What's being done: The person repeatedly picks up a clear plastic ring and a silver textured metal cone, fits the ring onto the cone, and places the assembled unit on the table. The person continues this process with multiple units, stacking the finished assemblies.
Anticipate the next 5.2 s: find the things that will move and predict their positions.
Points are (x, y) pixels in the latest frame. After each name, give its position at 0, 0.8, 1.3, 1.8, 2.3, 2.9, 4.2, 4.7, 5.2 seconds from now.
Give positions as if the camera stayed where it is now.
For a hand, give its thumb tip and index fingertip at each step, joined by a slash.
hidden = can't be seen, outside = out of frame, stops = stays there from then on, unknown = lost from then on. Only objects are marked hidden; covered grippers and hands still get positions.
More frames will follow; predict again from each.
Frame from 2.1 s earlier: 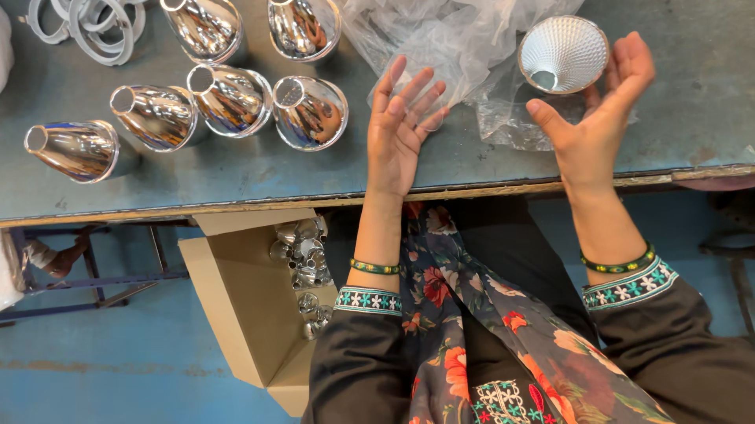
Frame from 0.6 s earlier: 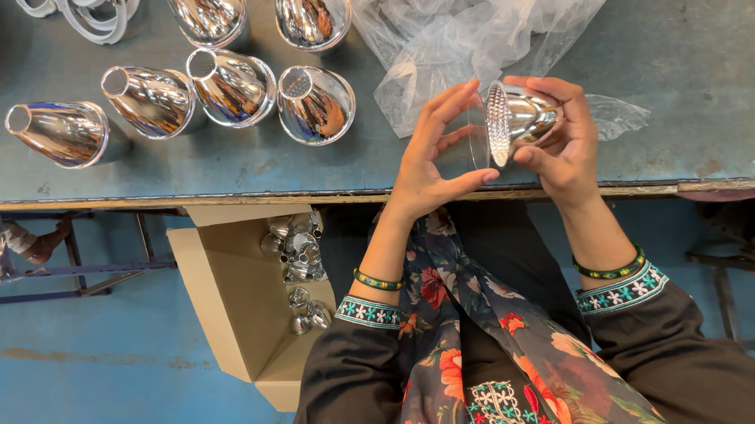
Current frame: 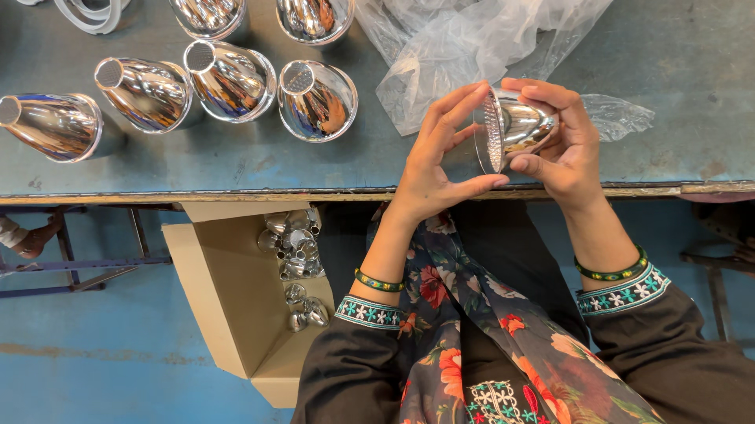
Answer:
silver textured metal cone: (519, 127) (518, 132) (516, 133) (506, 133) (540, 125) (531, 137) (503, 134) (518, 148) (515, 154)
clear plastic disc: (484, 137) (487, 137) (489, 137) (501, 136) (540, 126) (532, 152) (503, 141) (521, 160) (516, 163)
left hand: (507, 187)/(481, 97) (508, 189)/(487, 103) (506, 189)/(485, 102) (516, 178)/(515, 111) (524, 145)/(510, 99) (526, 167)/(521, 114) (490, 144)/(481, 107) (520, 166)/(519, 130) (517, 165)/(511, 127)
right hand: (511, 165)/(528, 95) (517, 169)/(525, 98) (516, 168)/(524, 100) (503, 161)/(516, 94) (569, 129)/(561, 82) (526, 154)/(538, 133) (556, 136)/(553, 107) (525, 172)/(520, 143) (535, 171)/(524, 128)

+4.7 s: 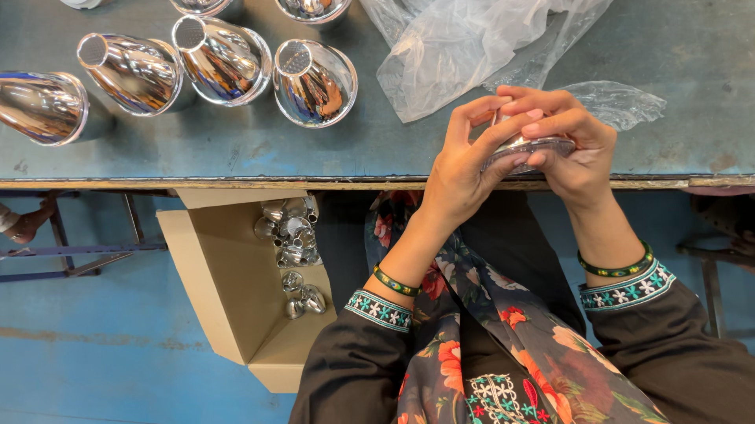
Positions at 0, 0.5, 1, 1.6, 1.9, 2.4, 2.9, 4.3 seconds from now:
silver textured metal cone: (526, 139) (525, 143) (332, 182) (227, 121) (223, 133) (225, 152) stops
clear plastic disc: (530, 152) (526, 153) (332, 185) (226, 121) (222, 133) (224, 152) stops
large translucent white plastic bag: (474, 39) (474, 39) (474, 39) (474, 39) (474, 39) (474, 39) outside (597, 38)
small clear plastic wrapper: (616, 105) (616, 105) (616, 105) (616, 105) (616, 105) (516, 108) (565, 146) hidden
left hand: (526, 159)/(528, 120) (523, 157)/(519, 118) (294, 173)/(304, 157) (183, 117)/(189, 117) (176, 129)/(163, 121) (211, 185)/(178, 174) (452, 60)/(457, 29) (577, 149)/(597, 136)
right hand: (532, 165)/(528, 134) (543, 164)/(532, 119) (556, 130)/(537, 101) (533, 120)/(527, 108) (566, 100)/(571, 97) (555, 129)/(559, 112) (564, 114)/(578, 114) (571, 102)/(576, 91)

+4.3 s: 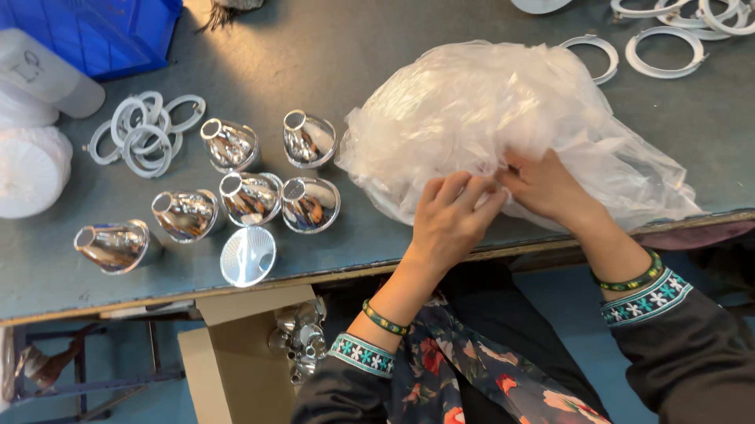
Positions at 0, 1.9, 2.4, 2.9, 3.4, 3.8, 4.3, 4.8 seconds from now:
large translucent white plastic bag: (501, 130) (486, 151) (497, 150) (508, 128) (489, 126) (486, 126) (470, 122) (480, 155)
left hand: (498, 198)/(507, 188) (454, 172)/(415, 113) (502, 204)/(487, 120) (475, 168)/(467, 161) (487, 138)/(467, 129) (479, 126)/(463, 119) (458, 136)/(382, 101) (534, 185)/(466, 117)
right hand: (499, 171)/(501, 164) (483, 147)/(495, 126) (498, 116)/(504, 129) (529, 142)/(530, 110) (521, 170)/(495, 84) (496, 142)/(488, 103) (490, 122)/(497, 104) (504, 153)/(491, 128)

